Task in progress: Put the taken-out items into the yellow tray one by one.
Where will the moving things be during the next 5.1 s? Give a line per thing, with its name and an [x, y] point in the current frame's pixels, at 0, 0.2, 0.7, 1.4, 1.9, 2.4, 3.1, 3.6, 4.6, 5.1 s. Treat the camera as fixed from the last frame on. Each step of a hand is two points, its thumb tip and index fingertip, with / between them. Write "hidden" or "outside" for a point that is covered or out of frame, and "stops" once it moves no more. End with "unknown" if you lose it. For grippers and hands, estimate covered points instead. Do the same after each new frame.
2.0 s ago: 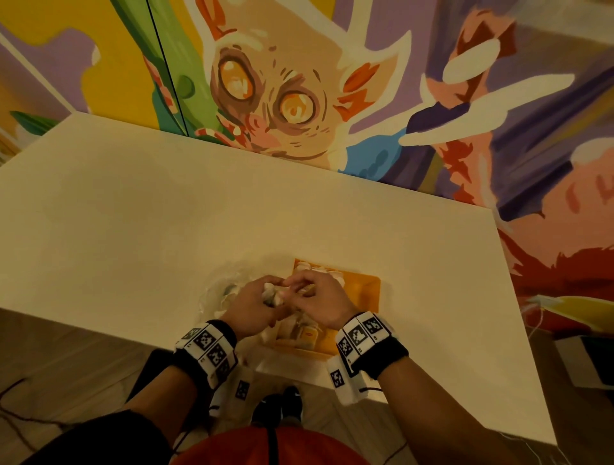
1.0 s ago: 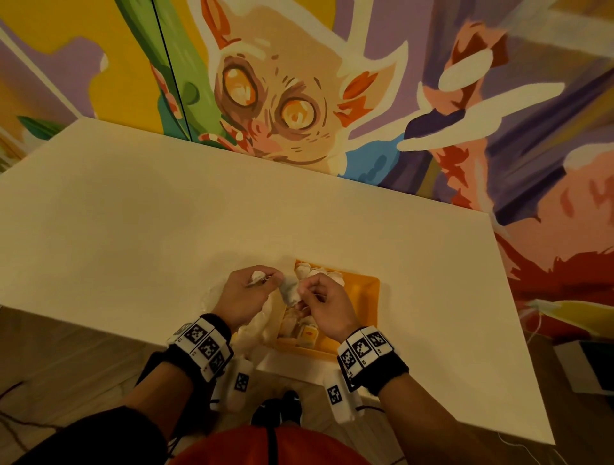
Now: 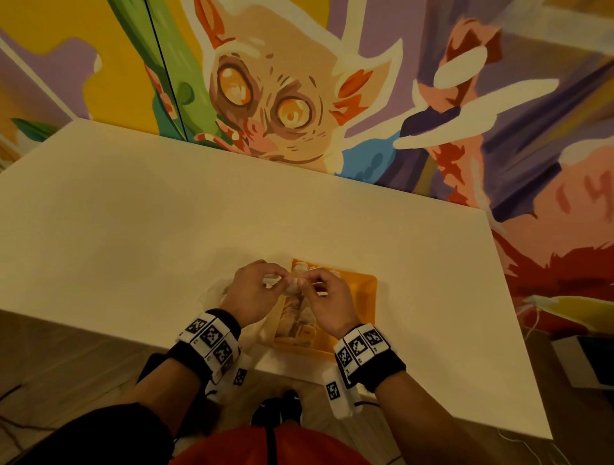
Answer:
white tea bag: [295, 286] [299, 284] [332, 289] [330, 287] [330, 283] hidden hidden [332, 279] stops
white tea bag: [272, 281] [274, 281] [270, 300] [275, 309] [276, 308] [265, 295] [282, 289] [292, 286] [330, 291] [330, 286]
left hand: [289, 276]/[291, 280] [292, 276]/[292, 280] [279, 299]/[278, 297] [277, 309]/[277, 311] [275, 311]/[278, 312] [280, 305]/[280, 292] [276, 289]/[282, 290] [283, 279]/[287, 280] [284, 313]/[286, 297] [280, 316]/[289, 299]
right hand: [300, 279]/[300, 282] [290, 288]/[292, 286] [336, 290]/[340, 300] [327, 296]/[335, 299] [328, 291]/[333, 290] [326, 271]/[327, 265] [289, 282]/[288, 277] [289, 293]/[299, 303] [329, 306]/[335, 306] [327, 301]/[338, 298]

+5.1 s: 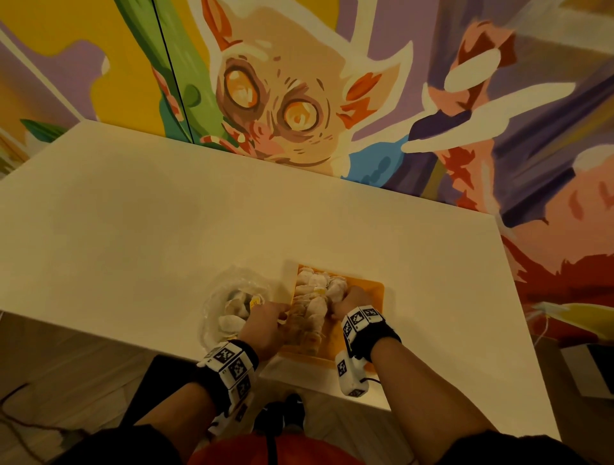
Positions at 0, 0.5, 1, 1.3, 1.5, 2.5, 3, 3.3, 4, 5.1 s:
clear plastic bag: [233, 306] [233, 306] [235, 319] [233, 318] [234, 318] [236, 316] [231, 324] [232, 322] [232, 306] [232, 306]
white tea bag: hidden hidden hidden hidden hidden hidden [225, 296] [224, 294] [222, 288] [283, 286]
left hand: [285, 323]/[294, 306] [277, 314]/[281, 300] [241, 336]/[236, 300] [245, 328]/[241, 306] [244, 327]/[238, 315] [243, 329]/[250, 313] [239, 298]/[237, 299] [225, 286]/[227, 294] [245, 293]/[252, 289] [312, 293]/[308, 290]
right hand: [333, 308]/[344, 304] [333, 304]/[352, 297] [264, 326]/[256, 315] [247, 351]/[242, 348] [249, 354]/[242, 343] [249, 357]/[248, 339] [246, 357]/[238, 336] [245, 355]/[241, 334] [252, 301]/[256, 304] [329, 296]/[322, 294]

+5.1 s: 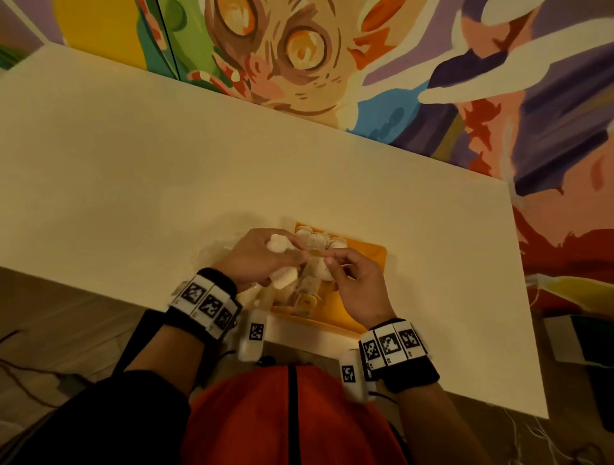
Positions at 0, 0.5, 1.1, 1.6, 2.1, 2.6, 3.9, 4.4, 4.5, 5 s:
white tea bag: hidden [338, 258] [334, 276] [334, 268] [334, 266] hidden hidden [335, 255] stops
white tea bag with yellow tag: [284, 277] [291, 269] [299, 260] [294, 261] [298, 268] [305, 258] [325, 254] [335, 276] [333, 275] [333, 269]
white tea bag: [278, 244] [310, 255] [281, 235] [274, 238] [279, 244] [282, 237] [293, 238] [286, 259] stops
left hand: [310, 253]/[306, 249] [332, 265]/[327, 267] [300, 242]/[300, 241] [293, 246]/[293, 243] [295, 253]/[297, 249] [300, 243]/[305, 245] [315, 240]/[311, 248] [290, 262]/[282, 272] [289, 264]/[280, 269] [280, 266]/[279, 269]
right hand: [328, 257]/[321, 255] [331, 263]/[333, 253] [338, 278]/[343, 283] [328, 275]/[336, 274] [331, 277]/[339, 270] [317, 269]/[305, 248] [323, 255]/[326, 262] [336, 287]/[341, 285] [333, 286]/[339, 280] [334, 277]/[341, 275]

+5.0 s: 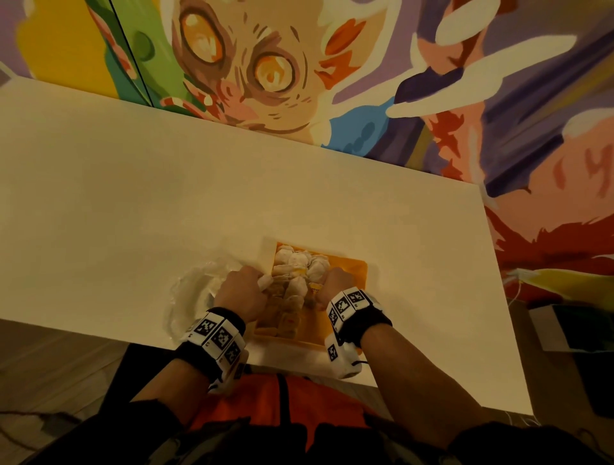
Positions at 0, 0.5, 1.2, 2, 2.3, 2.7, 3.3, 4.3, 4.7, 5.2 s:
white tea bag: [265, 282] [265, 281] [265, 277] [285, 263] [290, 261] [293, 263] [294, 263] [312, 297] [314, 283] [312, 300]
white tea bag: hidden hidden hidden [255, 266] [259, 260] [262, 260] [262, 263] [259, 284] [259, 284] [257, 275]
left hand: [262, 289]/[261, 292] [262, 290]/[262, 296] [284, 290]/[277, 291] [280, 268]/[281, 265] [282, 258]/[285, 257] [285, 258]/[287, 256] [286, 259]/[290, 256] [268, 291]/[263, 291] [266, 293]/[263, 294] [273, 280]/[273, 274]
right hand: [318, 294]/[324, 292] [312, 288]/[318, 276] [266, 282]/[267, 272] [285, 266]/[285, 257] [286, 271]/[288, 266] [298, 255]/[294, 257] [294, 269]/[299, 271] [315, 299]/[327, 296] [312, 287]/[327, 283] [317, 279]/[327, 268]

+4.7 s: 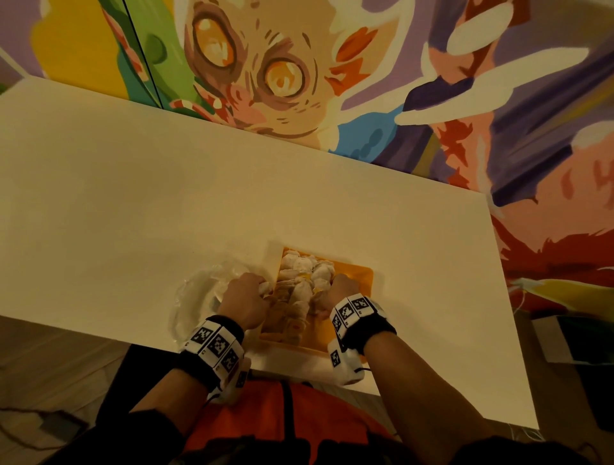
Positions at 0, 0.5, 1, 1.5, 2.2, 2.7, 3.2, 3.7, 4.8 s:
white tea bag: [320, 290] [319, 307] [319, 307] [319, 307] [319, 307] [319, 307] hidden hidden hidden
white tea bag: [265, 289] [263, 280] [268, 283] [274, 271] [294, 271] [299, 272] [325, 300] [320, 306] [317, 313]
white tea bag: hidden hidden hidden hidden hidden hidden hidden [265, 291] [272, 281]
left hand: [271, 298]/[268, 299] [279, 285]/[279, 279] [290, 288]/[291, 280] [287, 270]/[290, 259] [294, 269]/[295, 265] [291, 264]/[296, 271] [264, 282]/[261, 251] [280, 295]/[272, 287] [283, 285]/[285, 268]
right hand: [317, 293]/[332, 289] [323, 285]/[333, 275] [279, 278]/[279, 275] [287, 264]/[286, 260] [299, 265]/[294, 260] [300, 278]/[305, 281] [332, 302]/[333, 301] [320, 316]/[326, 311] [293, 270]/[294, 268]

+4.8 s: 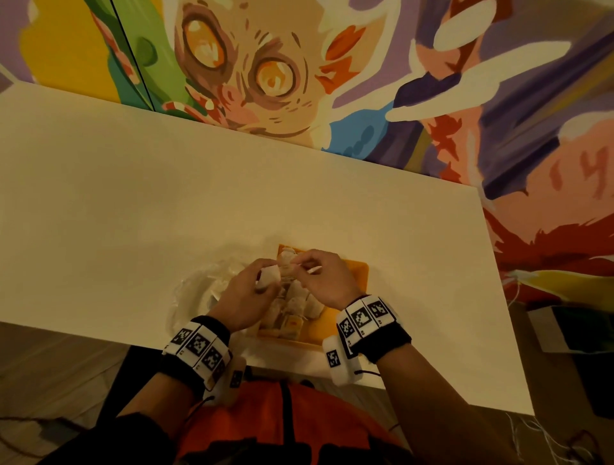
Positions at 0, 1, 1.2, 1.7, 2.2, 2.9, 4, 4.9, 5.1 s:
white tea bag: [269, 277] [293, 270] [296, 275] [318, 306] [315, 306] [312, 304] [311, 316] [311, 316] hidden
white tea bag: hidden hidden hidden hidden hidden hidden [283, 276] [312, 295] [315, 315]
left hand: [279, 282]/[281, 264] [284, 269]/[287, 266] [284, 270]/[286, 268] [268, 289]/[265, 282] [271, 288]/[266, 283] [271, 287]/[268, 284] [275, 264]/[281, 264] [270, 287]/[269, 274] [270, 296]/[268, 276]
right hand: [289, 266]/[290, 264] [287, 277]/[295, 281] [295, 282]/[300, 283] [319, 315]/[327, 313] [317, 310]/[323, 310] [310, 304]/[316, 299] [283, 272]/[279, 271] [314, 301]/[324, 306] [319, 324]/[324, 323]

